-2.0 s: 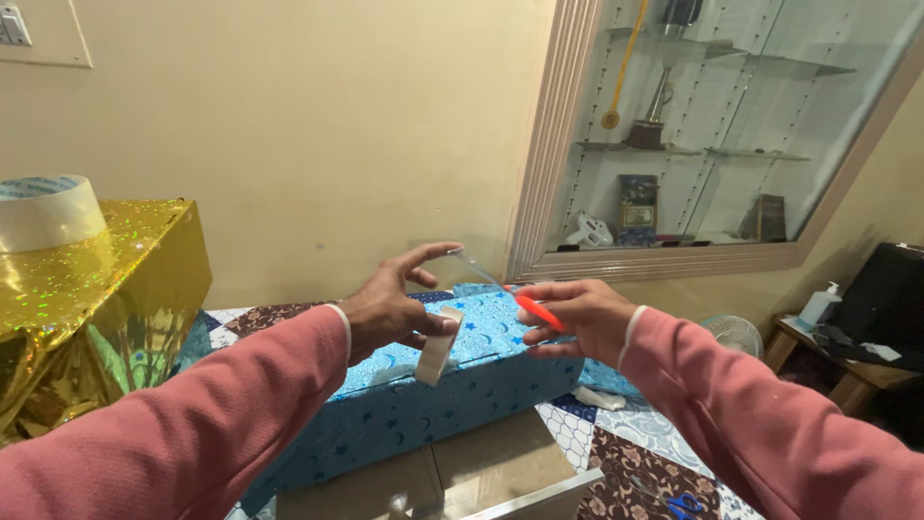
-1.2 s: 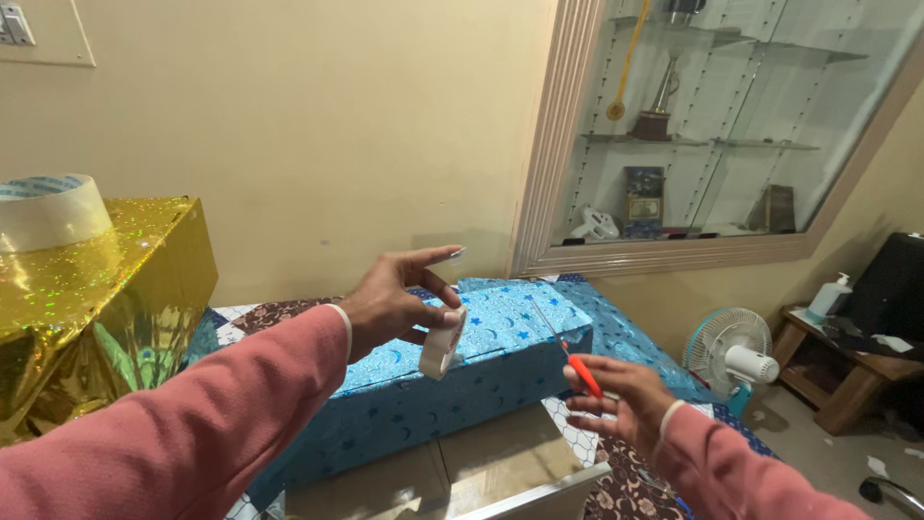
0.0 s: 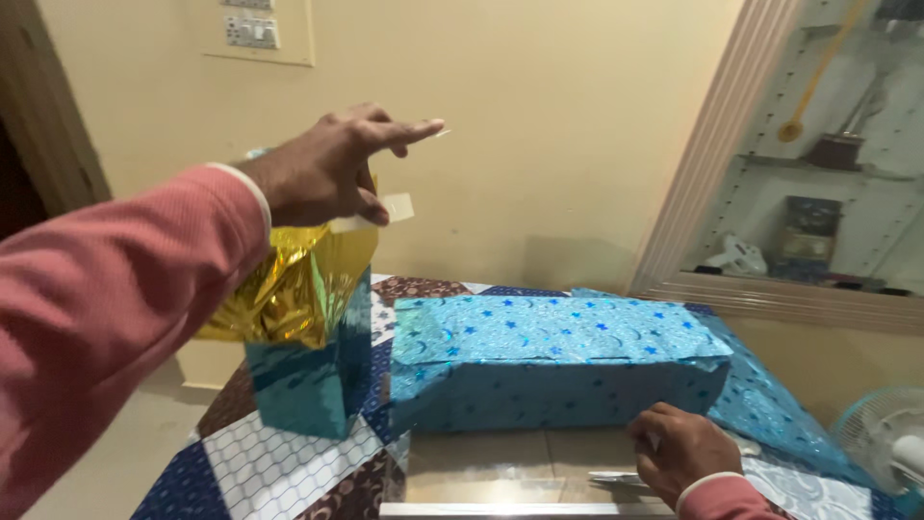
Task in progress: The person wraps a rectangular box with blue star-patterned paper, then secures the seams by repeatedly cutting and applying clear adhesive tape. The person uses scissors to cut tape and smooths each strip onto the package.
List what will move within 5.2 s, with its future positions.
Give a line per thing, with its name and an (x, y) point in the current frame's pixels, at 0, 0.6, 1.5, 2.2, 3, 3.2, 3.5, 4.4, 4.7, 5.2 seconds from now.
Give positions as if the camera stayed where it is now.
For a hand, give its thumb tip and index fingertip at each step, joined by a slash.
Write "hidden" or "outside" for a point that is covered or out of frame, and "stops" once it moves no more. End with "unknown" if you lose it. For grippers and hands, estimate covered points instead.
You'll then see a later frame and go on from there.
narrow clear tape roll: (364, 212) (281, 215) (273, 217) stops
small strip of clear tape: (440, 133) (369, 151) (467, 223) (484, 276) (505, 350) (498, 358) (488, 363) (484, 365) (496, 369) hidden
left hand: (390, 219)/(448, 121) (315, 225)/(376, 143) (459, 232)/(471, 212) (475, 287)/(485, 278) (475, 380)/(477, 360) (469, 373)/(477, 368) (467, 378)/(477, 375) (472, 374)/(488, 366) (488, 371)/(480, 373) (490, 372)/(486, 362)
right hand: (642, 446)/(633, 435) (599, 434)/(591, 428) (534, 287)/(533, 267) (489, 264)/(488, 266) (512, 347)/(513, 340) (505, 350)/(506, 350) (496, 356)/(499, 358) (490, 361)/(514, 348) (499, 360)/(514, 356) (573, 377)/(578, 372)

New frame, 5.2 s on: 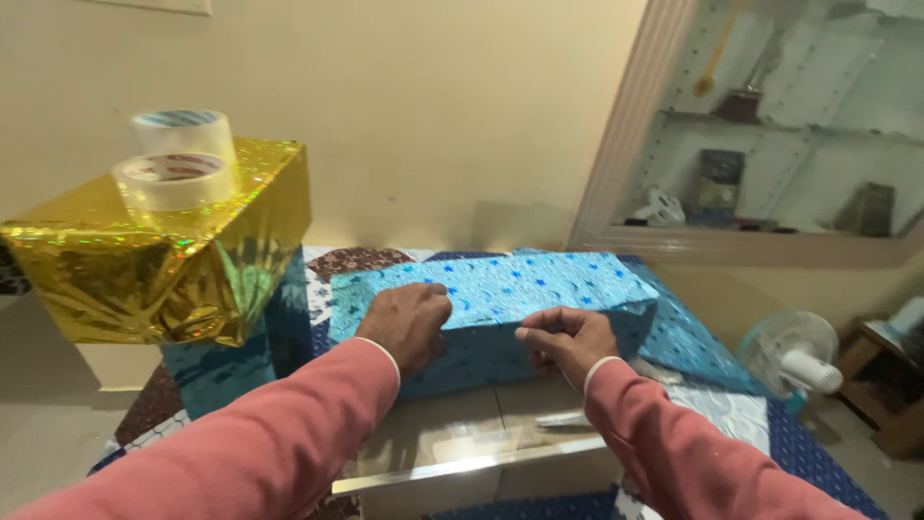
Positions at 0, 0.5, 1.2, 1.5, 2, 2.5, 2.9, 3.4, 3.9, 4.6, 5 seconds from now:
red-handled scissors: (575, 422) (594, 422) (659, 431) hidden hidden hidden (681, 476) stops
box in blue star-patterned paper: (494, 321) (494, 321) (494, 321) (494, 321) (504, 320) (513, 321) (478, 323) (482, 313) (502, 330) (514, 322) (532, 331)
left hand: (440, 334)/(435, 325) (461, 338)/(437, 312) (518, 322)/(532, 315) (464, 320)/(455, 300) (418, 314)/(382, 345) (461, 281)/(438, 285) (473, 313)/(466, 305) (473, 332)/(450, 352) (479, 374)/(450, 372) (472, 415)/(431, 361) (502, 411)/(496, 394)
right hand: (523, 333)/(527, 328) (605, 471)/(578, 399) (663, 462)/(674, 439) (632, 445)/(632, 430) (591, 293)/(588, 298) (569, 360)/(595, 360) (484, 386)/(492, 379) (553, 427)/(532, 424) (562, 345)/(563, 321) (560, 344)/(558, 320) (560, 407)/(546, 329)

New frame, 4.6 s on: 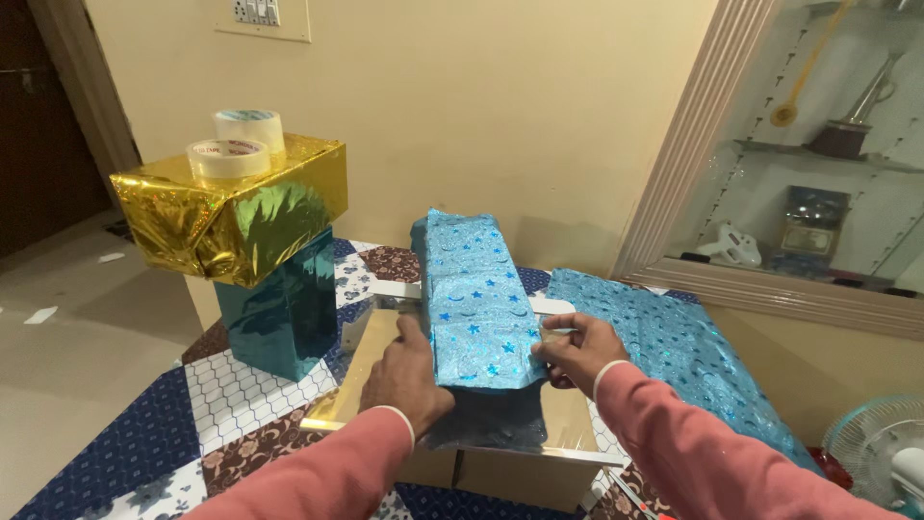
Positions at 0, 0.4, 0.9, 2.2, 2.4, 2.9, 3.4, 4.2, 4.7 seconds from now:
left hand: (432, 394)/(406, 339) (443, 389)/(442, 373) (441, 363)/(416, 333) (440, 350)/(450, 354) (435, 346)/(454, 342) (456, 388)/(450, 394) (454, 374)/(471, 372) (429, 404)/(445, 406) (437, 378)/(430, 375)
right hand: (536, 349)/(545, 329) (517, 406)/(521, 331) (545, 347)/(549, 338) (530, 351)/(522, 354) (516, 336)/(501, 322) (542, 380)/(502, 373) (538, 361)/(500, 335) (564, 387)/(536, 391) (541, 368)/(546, 360)

